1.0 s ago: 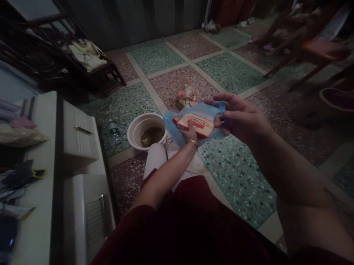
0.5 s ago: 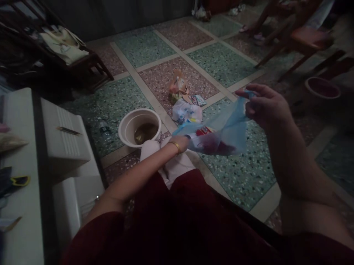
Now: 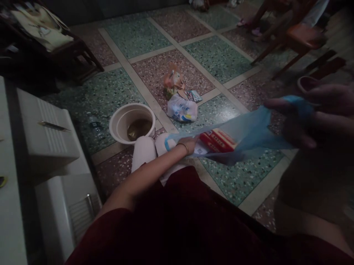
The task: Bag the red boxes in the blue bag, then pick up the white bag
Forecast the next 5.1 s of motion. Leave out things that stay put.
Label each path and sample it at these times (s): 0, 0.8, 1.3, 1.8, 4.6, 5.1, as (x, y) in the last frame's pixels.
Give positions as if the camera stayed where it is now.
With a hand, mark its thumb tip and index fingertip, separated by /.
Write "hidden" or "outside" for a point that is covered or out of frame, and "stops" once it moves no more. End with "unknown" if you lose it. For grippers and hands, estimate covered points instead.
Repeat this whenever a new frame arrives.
blue plastic bag: (235, 138) (221, 130) (198, 130) (194, 128) (200, 131) (196, 135)
red and cream box: (218, 141) (213, 133) (204, 130) (214, 126) (203, 134) (195, 134)
left hand: (198, 147)/(203, 137) (176, 136)/(173, 139) (174, 118)/(170, 123) (177, 119)/(170, 123) (183, 120)/(185, 117) (190, 125)/(191, 124)

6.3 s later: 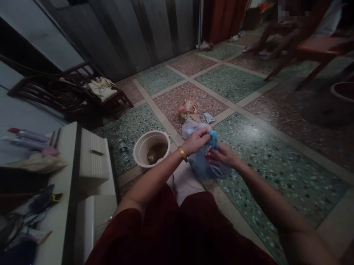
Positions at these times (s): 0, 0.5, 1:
blue plastic bag: (211, 160) (218, 179) (224, 173)
red and cream box: (212, 159) (217, 164) (222, 170)
left hand: (211, 135)/(210, 138) (228, 155)/(235, 148) (218, 158)/(212, 159)

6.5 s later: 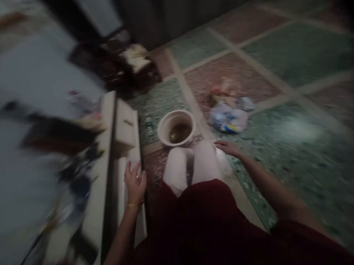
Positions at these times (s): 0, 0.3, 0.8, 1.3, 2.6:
white printed plastic bag: (228, 119) (228, 119) (230, 117) (227, 124) (140, 150)
left hand: (145, 171)/(142, 162) (191, 148)/(192, 142) (183, 157)/(192, 147) (189, 150)/(195, 148) (75, 126)/(112, 132)
right hand: (224, 142)/(224, 141) (242, 133)/(243, 133) (234, 111)/(236, 109) (236, 118)/(238, 118) (137, 95)/(141, 96)

